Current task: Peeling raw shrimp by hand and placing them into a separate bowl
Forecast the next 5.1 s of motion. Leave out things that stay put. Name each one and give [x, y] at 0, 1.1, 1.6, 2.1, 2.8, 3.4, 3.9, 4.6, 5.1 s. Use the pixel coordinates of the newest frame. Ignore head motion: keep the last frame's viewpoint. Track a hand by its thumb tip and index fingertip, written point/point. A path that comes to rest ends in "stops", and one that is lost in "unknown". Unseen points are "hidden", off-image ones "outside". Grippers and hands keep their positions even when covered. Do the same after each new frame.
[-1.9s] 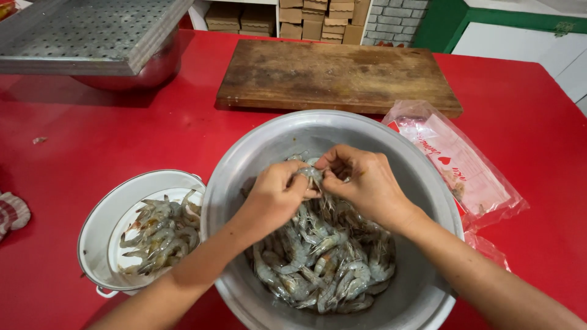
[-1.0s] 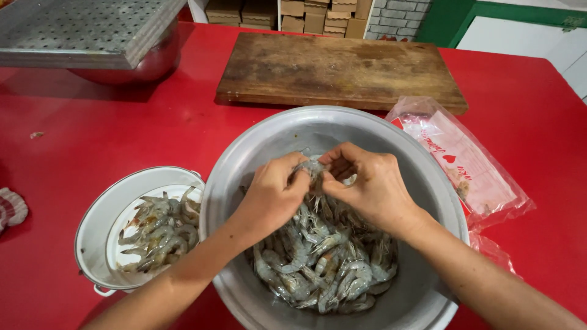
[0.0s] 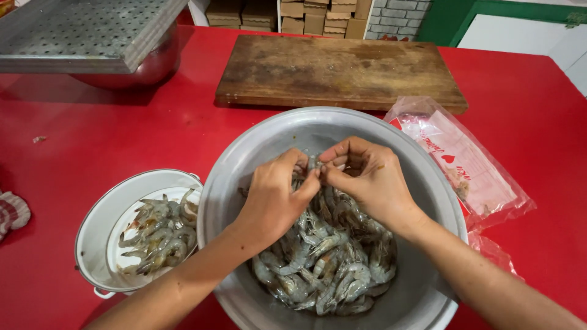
raw grey shrimp: [314, 165] [299, 179] [311, 170] [315, 177] [318, 179] [315, 170] [312, 173] [304, 175] [301, 190]
left hand: [319, 171]/[308, 174] [306, 170]/[313, 174] [308, 177]/[309, 182] [315, 183]/[312, 193] [316, 173]/[316, 182] [326, 178]/[310, 176] [307, 174]/[312, 185] [294, 171]/[301, 189] [308, 180]/[303, 196]
right hand: [320, 170]/[321, 160] [337, 164]/[331, 159] [314, 177]/[319, 164] [318, 182]/[318, 177] [326, 176]/[322, 173] [328, 175]/[324, 168] [322, 180]/[322, 176] [312, 185]/[314, 168] [311, 194]/[319, 191]

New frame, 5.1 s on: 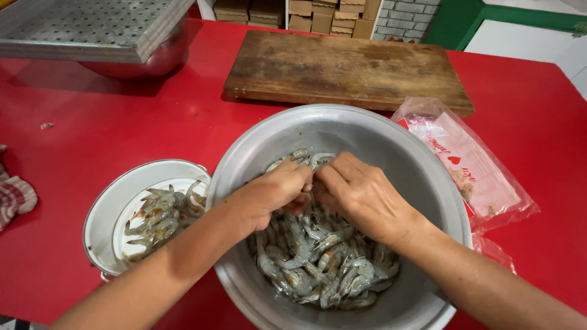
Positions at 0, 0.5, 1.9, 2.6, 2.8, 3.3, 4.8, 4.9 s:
raw grey shrimp: [309, 186] [311, 200] [324, 191] [311, 158] [306, 151] [307, 157] [312, 168] [313, 168]
left hand: [316, 177]/[310, 192] [318, 187]/[290, 205] [315, 186]/[308, 199] [288, 149]/[288, 164] [317, 166]/[298, 162] [312, 170]/[308, 143] [324, 180]/[326, 164] [329, 180]/[333, 165]
right hand: [319, 190]/[327, 187] [316, 191]/[317, 186] [322, 184]/[335, 191] [343, 144]/[335, 163] [333, 164]/[327, 163] [325, 169]/[323, 159] [329, 166]/[333, 171] [330, 165]/[331, 170]

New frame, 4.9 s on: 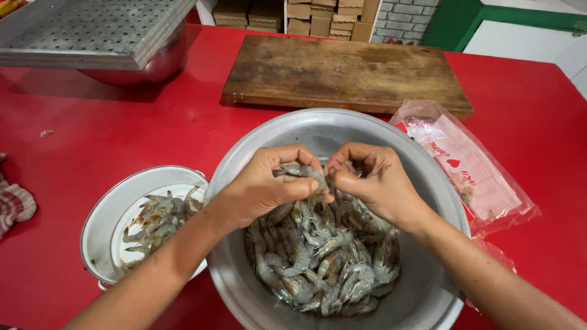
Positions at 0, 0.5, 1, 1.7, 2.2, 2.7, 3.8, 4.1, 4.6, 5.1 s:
raw grey shrimp: [310, 173] [309, 174] [306, 184] [270, 165] [138, 195] [132, 214] hidden hidden hidden hidden
left hand: [326, 186]/[330, 170] [321, 186]/[327, 170] [322, 201]/[328, 187] [263, 162]/[268, 160] [132, 196]/[141, 179] [147, 216]/[152, 201] [316, 225]/[307, 223] [314, 208]/[304, 209] [283, 172]/[296, 174] [287, 171]/[290, 175]
right hand: [327, 171]/[328, 175] [317, 176]/[312, 174] [320, 181]/[326, 183] [326, 179]/[326, 188] [335, 205]/[334, 206] [320, 238]/[331, 226] [542, 257]/[529, 258] [464, 190]/[451, 184] [453, 222]/[441, 185] [574, 247]/[545, 218]

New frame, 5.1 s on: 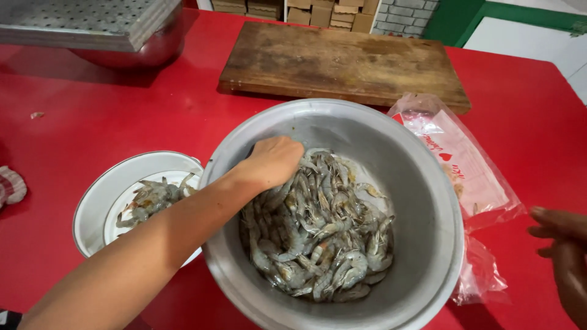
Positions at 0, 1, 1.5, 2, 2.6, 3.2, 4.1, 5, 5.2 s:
raw grey shrimp: hidden [317, 155] [308, 161] [311, 171] [309, 166] [305, 170] stops
left hand: [282, 159]/[286, 163] [312, 160]/[318, 156] [313, 174]/[318, 189] [311, 178]/[319, 191] [323, 172]/[322, 165] [315, 172]/[314, 163] [314, 175]/[315, 164] [321, 183]/[314, 171] [320, 182]/[313, 170]
right hand: [559, 240]/[533, 212] [321, 170]/[309, 180] [319, 171]/[324, 160] [325, 181]/[317, 172] [324, 178]/[328, 173] [326, 172]/[325, 157] [327, 170]/[323, 164] [326, 181]/[328, 175] [327, 179]/[326, 174]

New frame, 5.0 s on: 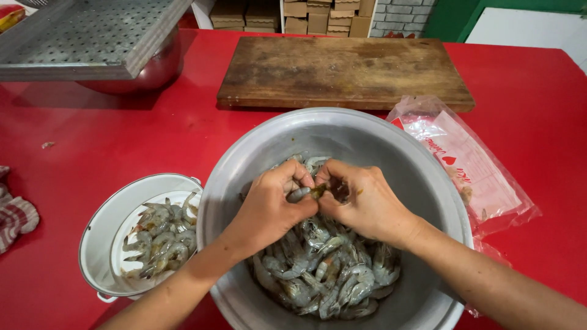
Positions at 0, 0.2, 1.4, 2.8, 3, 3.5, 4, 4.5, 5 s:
left hand: [318, 200]/[310, 188] [316, 198]/[309, 186] [306, 196]/[308, 184] [309, 204]/[308, 201] [298, 199]/[292, 209] [302, 194]/[300, 205] [307, 196]/[305, 207] [314, 198]/[311, 212] [304, 191]/[316, 196]
right hand: [322, 197]/[323, 190] [323, 195]/[322, 190] [504, 240]/[492, 220] [324, 192]/[331, 192] [328, 180]/[333, 184] [312, 204]/[315, 198] [319, 202]/[319, 193] [317, 199]/[318, 187] [322, 187]/[319, 183]

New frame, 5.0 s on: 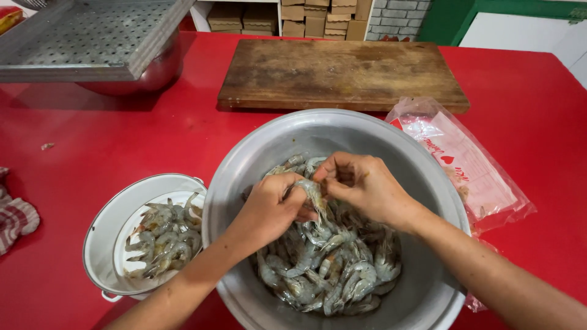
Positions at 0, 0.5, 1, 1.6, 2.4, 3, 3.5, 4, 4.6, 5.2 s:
raw grey shrimp: [311, 190] [312, 189] [312, 180] [312, 177] [311, 186] [305, 186] [302, 190] [309, 182] [307, 186] [307, 186]
left hand: [305, 191]/[317, 195] [306, 195]/[319, 198] [300, 176]/[296, 172] [317, 189]/[304, 187] [306, 199]/[301, 191] [301, 195]/[296, 192] [296, 190]/[295, 210] [305, 192]/[299, 186] [308, 179]/[304, 183] [305, 198]/[297, 210]
right hand: [323, 186]/[319, 183] [326, 190]/[322, 184] [317, 188]/[319, 177] [319, 189]/[321, 178] [319, 190]/[319, 186] [315, 194]/[319, 188] [333, 174]/[321, 181] [317, 191]/[314, 191] [317, 186]/[308, 181] [315, 200]/[316, 193]

